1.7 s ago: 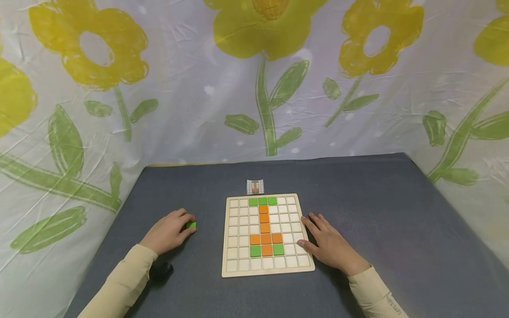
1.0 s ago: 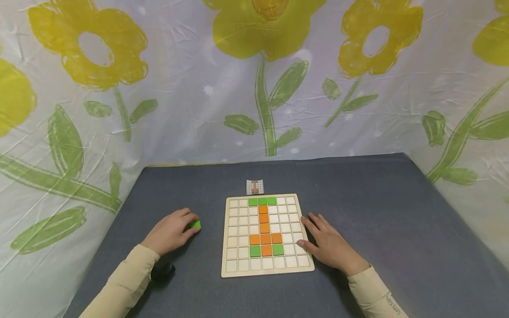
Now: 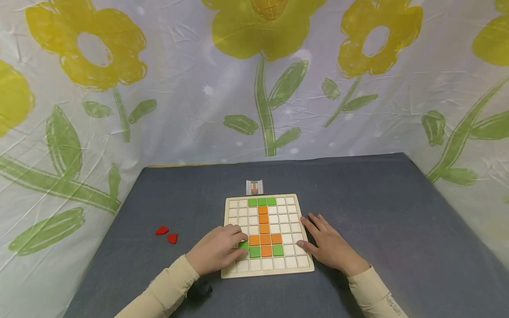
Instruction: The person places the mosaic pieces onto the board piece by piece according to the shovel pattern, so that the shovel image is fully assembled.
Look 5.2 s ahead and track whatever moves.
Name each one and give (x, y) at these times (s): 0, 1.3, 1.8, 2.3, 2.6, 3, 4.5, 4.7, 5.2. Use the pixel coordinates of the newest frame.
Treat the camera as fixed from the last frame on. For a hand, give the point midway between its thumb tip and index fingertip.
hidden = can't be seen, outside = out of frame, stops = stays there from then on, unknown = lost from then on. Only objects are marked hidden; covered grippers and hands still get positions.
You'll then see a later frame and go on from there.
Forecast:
green square tile: (244, 246) (268, 264) stops
red quarter-circle tile: (162, 231) (162, 231) (162, 231) (162, 231) (162, 231) hidden (164, 226) (170, 223) (199, 224)
left hand: (243, 245) (264, 265) (266, 263) (266, 261) (246, 243) (195, 220) (166, 225) (172, 221) (200, 223)

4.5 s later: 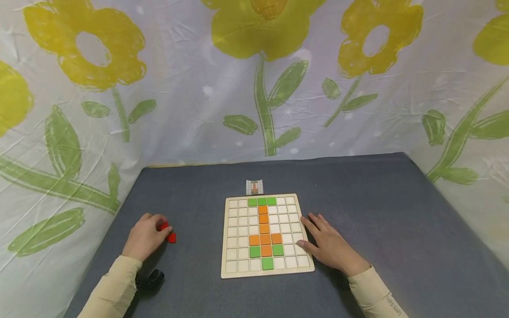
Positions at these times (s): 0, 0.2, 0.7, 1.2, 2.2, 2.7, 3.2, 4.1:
red quarter-circle tile: (164, 226) (170, 223) (199, 224) (229, 231) (256, 263) stops
left hand: (166, 225) (171, 221) (200, 223) (228, 233) (255, 262) (255, 263) (253, 262) (250, 257)

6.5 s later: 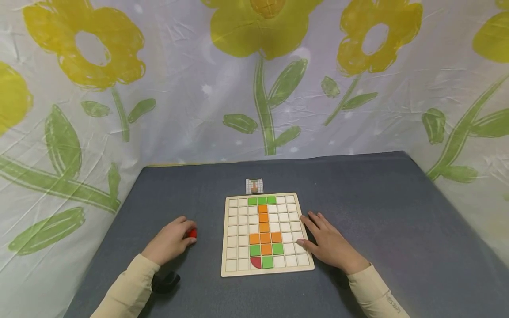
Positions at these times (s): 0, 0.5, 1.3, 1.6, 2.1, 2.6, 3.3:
red quarter-circle tile: (192, 233) (213, 228) (247, 237) (256, 239) (268, 249) (273, 260) hidden
left hand: (193, 233) (214, 228) (245, 238) (253, 240) (265, 249) (269, 262) unknown

